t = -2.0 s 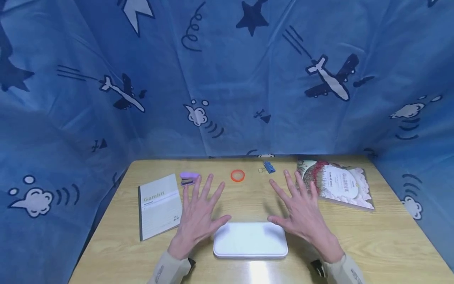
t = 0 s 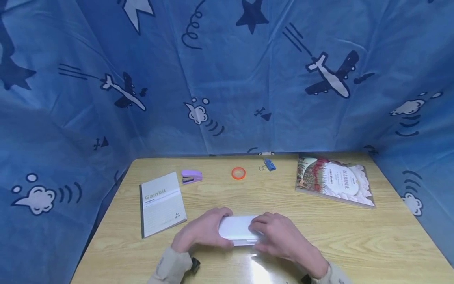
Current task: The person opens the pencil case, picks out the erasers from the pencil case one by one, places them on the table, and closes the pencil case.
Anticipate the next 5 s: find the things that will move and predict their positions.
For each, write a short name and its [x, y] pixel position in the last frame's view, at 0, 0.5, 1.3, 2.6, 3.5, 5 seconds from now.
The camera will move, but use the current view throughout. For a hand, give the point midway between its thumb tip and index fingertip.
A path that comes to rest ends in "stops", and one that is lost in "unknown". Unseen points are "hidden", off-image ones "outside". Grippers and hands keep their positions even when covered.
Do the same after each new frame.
white plastic pencil case: [249, 230] [249, 228] [248, 227] [251, 226] [252, 221] [252, 219]
pink eraser: hidden hidden hidden [229, 224] [229, 224] [255, 214]
left hand: [233, 226] [232, 220] [231, 220] [222, 213] [227, 222] [227, 222]
right hand: [251, 232] [256, 230] [253, 226] [252, 194] [247, 194] [257, 210]

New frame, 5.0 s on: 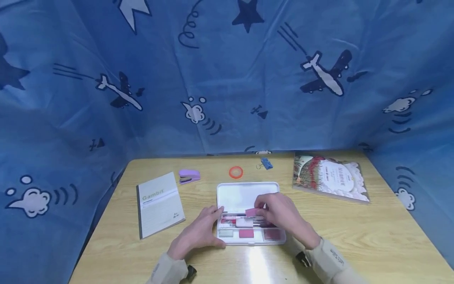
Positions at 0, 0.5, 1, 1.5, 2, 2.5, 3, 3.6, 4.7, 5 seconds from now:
pink eraser: [253, 212] [299, 208] [304, 214] stops
white eraser: [244, 222] [244, 222] [244, 222] [244, 222] [244, 222] [244, 222] [245, 223] [256, 216] [331, 211] [333, 212]
right hand: [254, 208] [298, 205] [303, 210] [302, 207] [266, 207] [249, 220] [249, 220] [261, 213] [331, 209] [332, 210]

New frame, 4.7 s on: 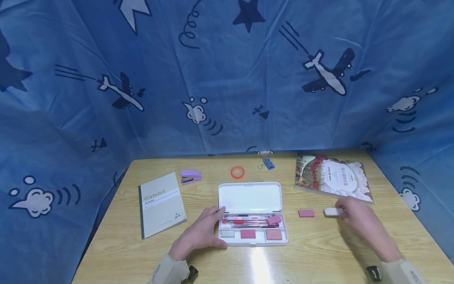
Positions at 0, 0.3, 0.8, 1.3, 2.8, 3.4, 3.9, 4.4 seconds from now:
pink eraser: [274, 220] [274, 220] [274, 220] [274, 220] [284, 215] [309, 224] [311, 230] [311, 230]
right hand: [334, 210] [335, 211] [333, 211] [298, 206] [280, 214] [306, 221] [308, 227] [308, 227]

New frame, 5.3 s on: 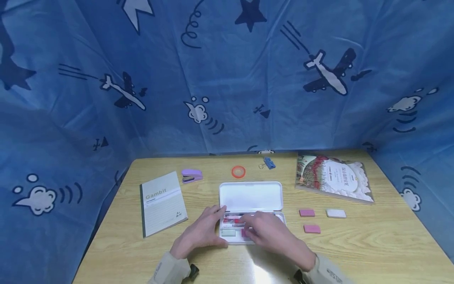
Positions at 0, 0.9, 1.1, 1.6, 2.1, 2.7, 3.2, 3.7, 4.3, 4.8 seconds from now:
pale green eraser: [228, 233] [228, 233] [227, 232] [233, 228] [286, 218] [336, 223] [342, 230] stops
right hand: [243, 223] [235, 226] [236, 227] [241, 224] [290, 215] [336, 221] [342, 227] [340, 225] [301, 216] [258, 229]

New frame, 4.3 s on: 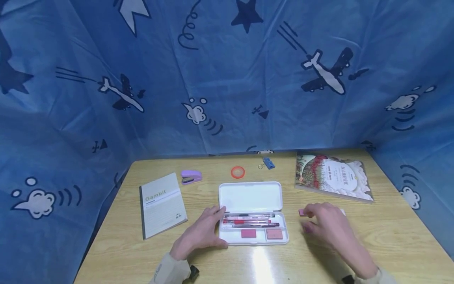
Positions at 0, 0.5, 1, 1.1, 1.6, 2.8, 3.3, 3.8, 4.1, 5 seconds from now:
deep pink eraser: [248, 234] [248, 234] [248, 233] [248, 234] [249, 234] [317, 241] stops
right hand: [300, 216] [258, 229] [252, 230] [252, 229] [251, 228] [315, 238] [317, 241] [316, 241] [310, 235] [279, 230]

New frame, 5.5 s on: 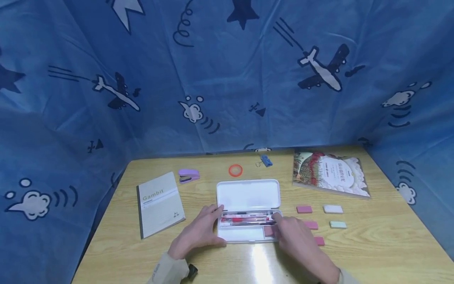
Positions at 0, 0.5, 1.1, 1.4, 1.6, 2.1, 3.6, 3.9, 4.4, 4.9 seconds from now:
white plastic pencil case: [250, 215] [250, 215] [250, 215] [250, 215] [250, 215] [250, 215] [250, 216] [251, 219] [251, 224] [251, 225]
salmon pink eraser: [270, 230] [271, 230] [319, 226] [341, 234] [345, 239] stops
left hand: [226, 219] [226, 219] [226, 219] [226, 219] [226, 219] [226, 219] [226, 219] [226, 220] [212, 218] [225, 216]
right hand: [273, 222] [278, 225] [319, 225] [340, 231] [343, 234] [342, 236] [272, 185] [274, 190] [276, 213] [272, 216]

